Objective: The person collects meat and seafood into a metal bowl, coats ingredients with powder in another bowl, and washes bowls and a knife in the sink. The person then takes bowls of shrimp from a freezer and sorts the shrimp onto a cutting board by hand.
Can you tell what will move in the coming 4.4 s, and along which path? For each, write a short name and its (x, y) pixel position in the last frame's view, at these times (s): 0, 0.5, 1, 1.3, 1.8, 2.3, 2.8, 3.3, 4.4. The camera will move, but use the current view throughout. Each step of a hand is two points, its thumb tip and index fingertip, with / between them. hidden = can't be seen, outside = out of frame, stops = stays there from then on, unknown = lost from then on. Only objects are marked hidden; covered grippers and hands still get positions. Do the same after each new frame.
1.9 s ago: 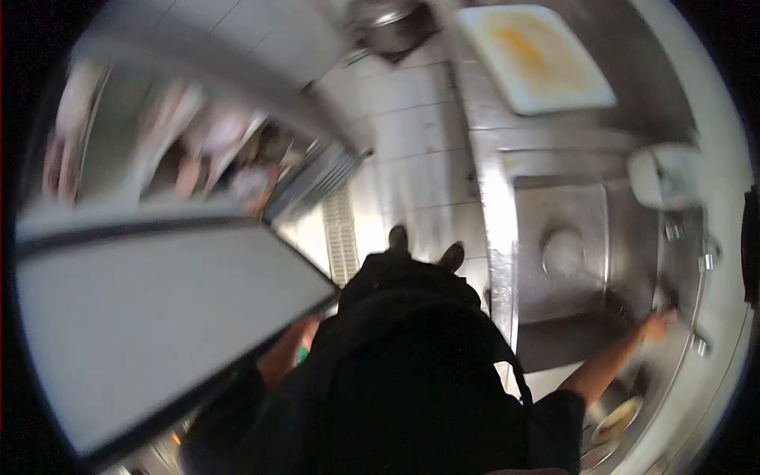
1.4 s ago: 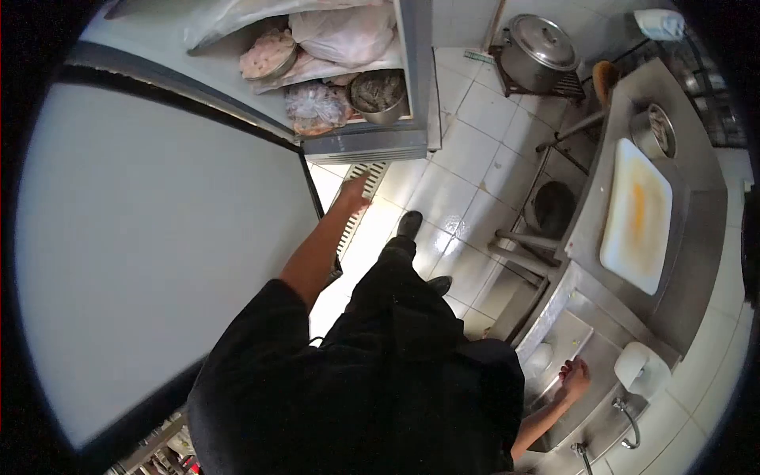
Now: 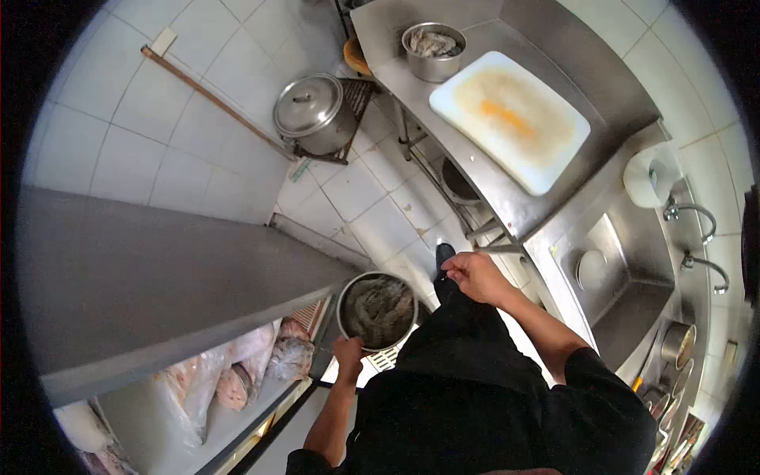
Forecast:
wide metal bowl of shrimp: (378, 310) (476, 127) (491, 101) (491, 101) (503, 121) (516, 149) stops
brownish raw shrimp: hidden hidden hidden hidden (515, 111) (488, 60) (491, 102) stops
grey raw shrimp: hidden hidden hidden hidden hidden hidden hidden (508, 131) (477, 37)
left hand: (360, 339)/(360, 337) (438, 151)/(443, 145) (472, 93)/(462, 76) (496, 115)/(499, 103) (503, 98)/(504, 88) (483, 64)/(474, 54) (502, 141)/(500, 132) (499, 175)/(494, 159) (472, 28)/(471, 32)
right hand: (453, 272)/(447, 268) (549, 116)/(544, 108) (551, 152)/(555, 150) (513, 123)/(520, 133) (525, 148)/(529, 154) (540, 183)/(541, 189) (538, 184)/(535, 191) (542, 199)/(535, 206) (596, 215)/(592, 218)

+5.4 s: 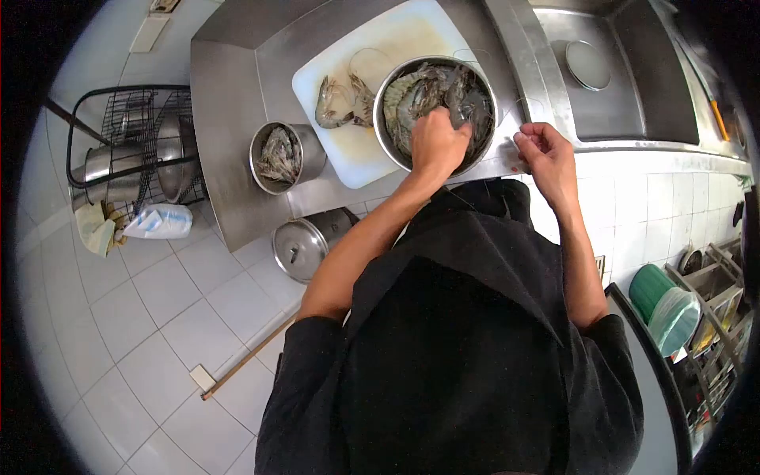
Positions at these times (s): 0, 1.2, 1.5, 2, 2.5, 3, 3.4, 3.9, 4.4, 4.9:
grey raw shrimp: (411, 107) (322, 97) (322, 97) (322, 97) (322, 97) (322, 97) (322, 97) (322, 97) hidden hidden
striped greenish raw shrimp: hidden hidden (401, 88) (403, 103) (358, 112) (337, 126) (349, 108) (349, 108) hidden hidden
grey raw shrimp: hidden hidden hidden hidden hidden hidden hidden (478, 116) (335, 102) (307, 106)
left hand: (468, 125)/(452, 126) (381, 104)/(369, 93) (444, 114)/(423, 113) (393, 93)/(395, 105) (325, 110)/(337, 120) (321, 117)/(324, 133) (457, 129)/(445, 124) (478, 131)/(478, 108) (314, 137)/(296, 122) (294, 128)/(277, 129)
right hand: (519, 134)/(521, 132) (526, 136)/(527, 134) (531, 137)/(531, 134) (535, 126)/(536, 122) (501, 112)/(506, 104) (513, 125)/(515, 122) (523, 131)/(525, 129) (536, 134)/(536, 130) (530, 121)/(531, 118) (522, 121)/(522, 118)

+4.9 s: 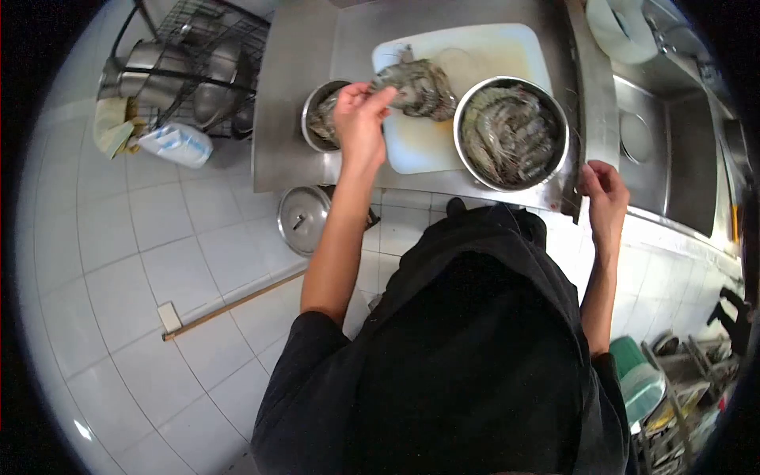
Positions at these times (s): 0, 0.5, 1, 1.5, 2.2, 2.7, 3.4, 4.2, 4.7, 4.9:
grey raw shrimp: (401, 76) (420, 88) (420, 88) hidden hidden hidden hidden hidden hidden hidden
grey-green raw shrimp: hidden hidden hidden (554, 139) (404, 91) (421, 76) stops
grey raw shrimp: hidden hidden hidden hidden hidden hidden hidden (547, 97) (420, 64) (431, 72)
left hand: (389, 90)/(368, 84) (524, 166)/(528, 155) (534, 164)/(528, 156) (537, 148)/(541, 144) (389, 82)/(407, 86) (529, 159)/(526, 150) (530, 152)/(533, 148) (497, 89)/(492, 101) (387, 56)/(390, 64) (517, 133)/(500, 127)
right hand: (588, 167)/(587, 164) (582, 179)/(582, 178) (585, 183)/(584, 181) (588, 179)/(587, 176) (582, 172)/(582, 171) (582, 180)/(581, 179) (591, 186)/(589, 185) (589, 175)/(587, 175) (581, 176)/(580, 175) (580, 179)/(579, 179)

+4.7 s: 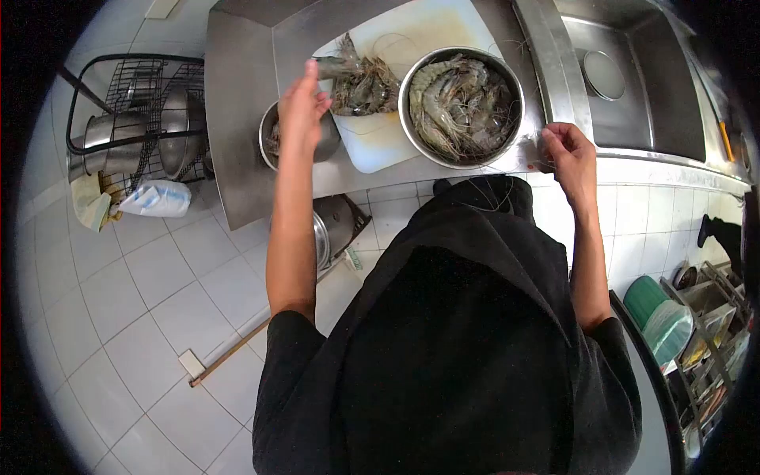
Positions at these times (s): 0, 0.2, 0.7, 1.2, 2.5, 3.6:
grey raw shrimp: hidden hidden (483, 87) hidden (381, 87) hidden
left hand: (313, 66)/(321, 71) (462, 105)/(445, 103) (484, 113)/(469, 109) (425, 88)/(406, 69) (481, 124)/(486, 120) (458, 103)/(456, 93)
right hand: (547, 130)/(546, 129) (546, 134)/(546, 134) (560, 139)/(559, 139) (546, 120)/(547, 119) (560, 144)/(559, 144) (564, 144)/(562, 143)

